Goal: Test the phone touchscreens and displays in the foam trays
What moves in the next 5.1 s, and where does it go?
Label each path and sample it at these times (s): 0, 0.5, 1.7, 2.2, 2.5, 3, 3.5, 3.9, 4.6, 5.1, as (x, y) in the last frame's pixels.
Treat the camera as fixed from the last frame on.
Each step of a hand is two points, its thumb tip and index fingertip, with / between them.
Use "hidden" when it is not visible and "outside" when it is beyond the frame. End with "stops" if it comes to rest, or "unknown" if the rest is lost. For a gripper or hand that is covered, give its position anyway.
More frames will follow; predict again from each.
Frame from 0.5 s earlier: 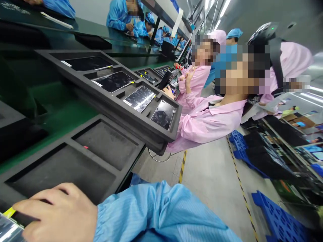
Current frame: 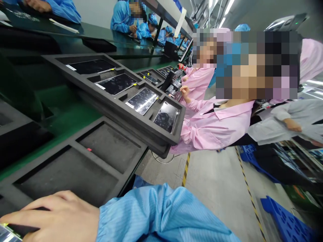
black foam tray with two phones: (56, 171) (35, 220) (20, 235) stops

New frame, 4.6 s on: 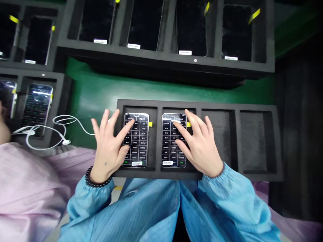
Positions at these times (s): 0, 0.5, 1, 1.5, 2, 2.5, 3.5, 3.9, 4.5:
left hand: (130, 145)/(135, 120) (132, 143)/(119, 117) (124, 135)/(127, 115) (134, 135)/(136, 114) (140, 136)/(144, 116) (121, 152)/(131, 130) (119, 161)/(126, 139) (132, 164)/(138, 139) (121, 180)/(132, 154)
right hand: (175, 138)/(174, 122) (192, 143)/(190, 133) (172, 131)/(170, 118) (174, 132)/(173, 115) (183, 132)/(184, 114) (179, 145)/(175, 130) (171, 155)/(167, 143) (185, 157)/(180, 145) (177, 157)/(173, 143)

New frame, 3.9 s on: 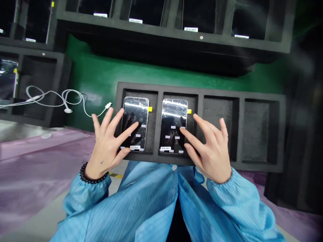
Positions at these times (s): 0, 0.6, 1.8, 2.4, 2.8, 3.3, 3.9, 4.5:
left hand: (132, 145)/(139, 123) (121, 159)/(132, 135) (119, 142)/(119, 122) (126, 144)/(117, 114) (134, 147)/(123, 106) (135, 144)/(120, 103) (121, 138)/(100, 97) (132, 114)/(138, 94)
right hand: (185, 142)/(181, 130) (177, 142)/(173, 129) (181, 162)/(176, 153) (174, 161)/(167, 148) (189, 157)/(179, 144) (187, 154)/(179, 143) (183, 152)/(174, 139) (177, 115)/(173, 104)

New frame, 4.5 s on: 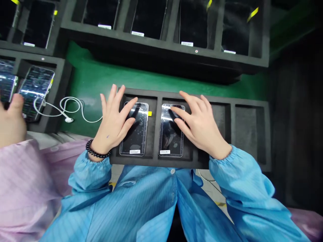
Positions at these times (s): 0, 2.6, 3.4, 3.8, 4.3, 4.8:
left hand: (133, 119)/(138, 100) (106, 104)/(119, 90) (105, 104)/(121, 90) stops
right hand: (175, 119)/(172, 109) (184, 117)/(181, 112) (179, 145)/(171, 119) (182, 151)/(173, 124) (162, 119)/(161, 106) (161, 124)/(161, 113)

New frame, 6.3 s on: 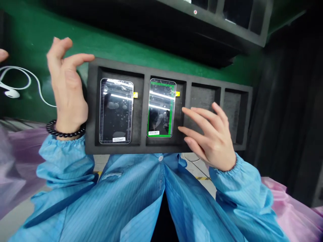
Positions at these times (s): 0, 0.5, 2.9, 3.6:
left hand: (66, 70)/(90, 51) outside outside outside
right hand: (183, 136)/(178, 131) (111, 88)/(110, 82) (99, 92)/(101, 86) (94, 152)/(102, 142)

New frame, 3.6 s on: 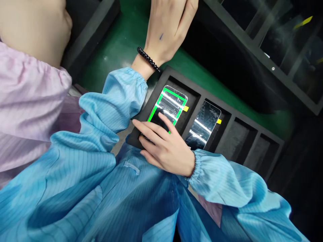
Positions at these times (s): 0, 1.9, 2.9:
right hand: (141, 150)/(142, 140) (214, 137)/(208, 127) (206, 113)/(201, 105)

